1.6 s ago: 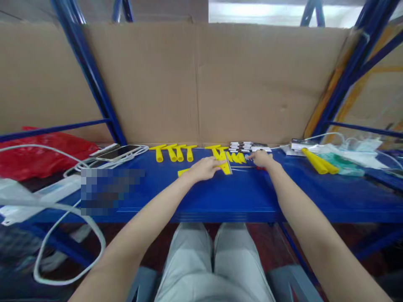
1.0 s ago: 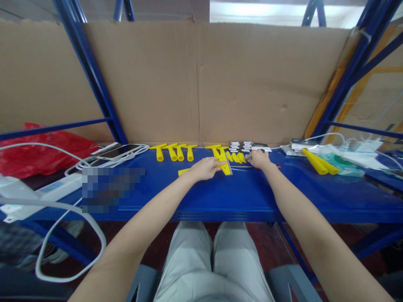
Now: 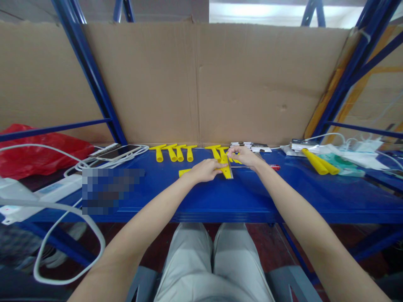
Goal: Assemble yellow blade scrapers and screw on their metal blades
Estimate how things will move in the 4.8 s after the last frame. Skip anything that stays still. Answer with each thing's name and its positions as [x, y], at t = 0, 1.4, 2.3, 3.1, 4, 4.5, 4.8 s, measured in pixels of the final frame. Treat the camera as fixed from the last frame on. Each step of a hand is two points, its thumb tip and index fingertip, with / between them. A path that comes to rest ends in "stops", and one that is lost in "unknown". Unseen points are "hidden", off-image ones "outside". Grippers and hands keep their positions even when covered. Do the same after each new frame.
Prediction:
yellow scraper with metal blade: [211, 170] [212, 171] [213, 171] [213, 171] [207, 166] [204, 164] [200, 152]
small metal nut: [228, 155] [225, 161] [228, 164] hidden hidden hidden hidden
left hand: [221, 171]/[227, 166] [222, 174]/[229, 170] [223, 176]/[230, 173] [224, 175]/[231, 170] [215, 166]/[221, 153] [213, 163]/[219, 153] [211, 147]/[209, 152]
right hand: [227, 154]/[228, 156] [226, 160]/[227, 163] [228, 163]/[228, 164] [228, 159]/[228, 160] [219, 166]/[218, 165] [220, 159]/[220, 162] [251, 152]/[248, 154]

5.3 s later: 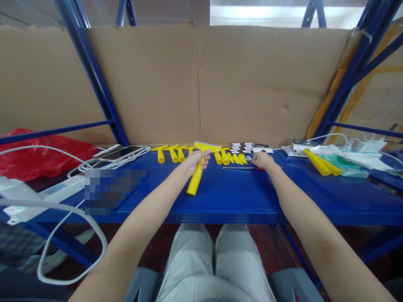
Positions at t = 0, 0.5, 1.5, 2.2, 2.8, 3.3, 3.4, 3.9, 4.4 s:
small metal screw: hidden hidden hidden hidden [243, 152] [225, 150] [225, 150] [223, 151] [222, 153]
left hand: [212, 151]/[208, 153] [216, 156]/[212, 157] [216, 156]/[214, 157] [216, 156]/[215, 157] [217, 157]/[214, 159] [218, 156]/[214, 158] stops
right hand: [253, 162]/[252, 163] [255, 161]/[253, 163] [257, 158]/[255, 159] [256, 160]/[254, 162] [242, 153]/[242, 155] [225, 149]/[227, 152] [224, 149]/[227, 152] [222, 151]/[225, 153] [221, 152]/[224, 155]

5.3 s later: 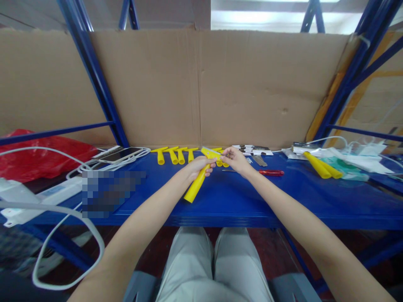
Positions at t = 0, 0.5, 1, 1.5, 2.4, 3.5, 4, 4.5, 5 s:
yellow scraper with metal blade: [201, 175] [201, 175] [193, 172] stops
red-handled screwdriver: [261, 172] [261, 172] [261, 172] [254, 171] [248, 159] [245, 159] [243, 160] [241, 162] [239, 162]
left hand: [217, 159]/[218, 160] [216, 159]/[216, 159] [205, 155]/[202, 154] [203, 156]/[201, 155] [205, 158]/[203, 156] [208, 160]/[205, 159] [205, 161]/[204, 161] [204, 163]/[204, 164] [204, 164]/[204, 165]
right hand: [218, 157]/[224, 155] [218, 157]/[224, 154] [248, 166]/[248, 164] [261, 176]/[264, 173] [256, 162]/[253, 160] [253, 162]/[251, 159] [252, 162]/[249, 160] stops

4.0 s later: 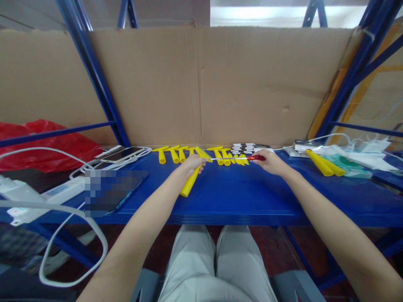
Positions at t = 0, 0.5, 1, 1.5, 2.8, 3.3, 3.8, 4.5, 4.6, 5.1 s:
red-handled screwdriver: [244, 159] [243, 160] [241, 161] [240, 161] [239, 164] [238, 164] stops
right hand: [253, 160]/[250, 159] [252, 161]/[249, 159] [250, 161]/[247, 159] [249, 162]/[246, 161] [248, 166]/[248, 164] [246, 165]/[247, 164] [245, 167]/[246, 166] [243, 168]/[244, 166] stops

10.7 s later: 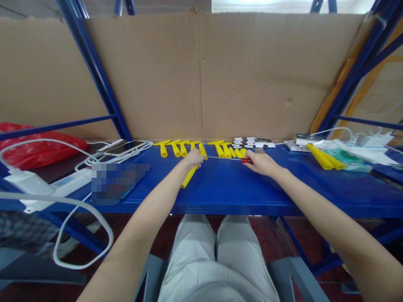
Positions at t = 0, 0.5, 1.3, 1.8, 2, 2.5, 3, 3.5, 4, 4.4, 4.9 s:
red-handled screwdriver: [239, 159] [239, 159] [239, 161] [238, 161] [239, 162] [239, 162] [239, 162] [239, 162] [242, 162] [248, 161] [247, 160]
right hand: [245, 162]/[245, 159] [244, 162]/[245, 161] [244, 162]/[245, 159] [243, 164]/[244, 162] [243, 165]/[243, 162] [243, 164]/[244, 164] [243, 165]/[245, 164] [244, 164]/[246, 163] [247, 164]/[249, 164] [252, 163]/[253, 163] [252, 160]/[251, 159]

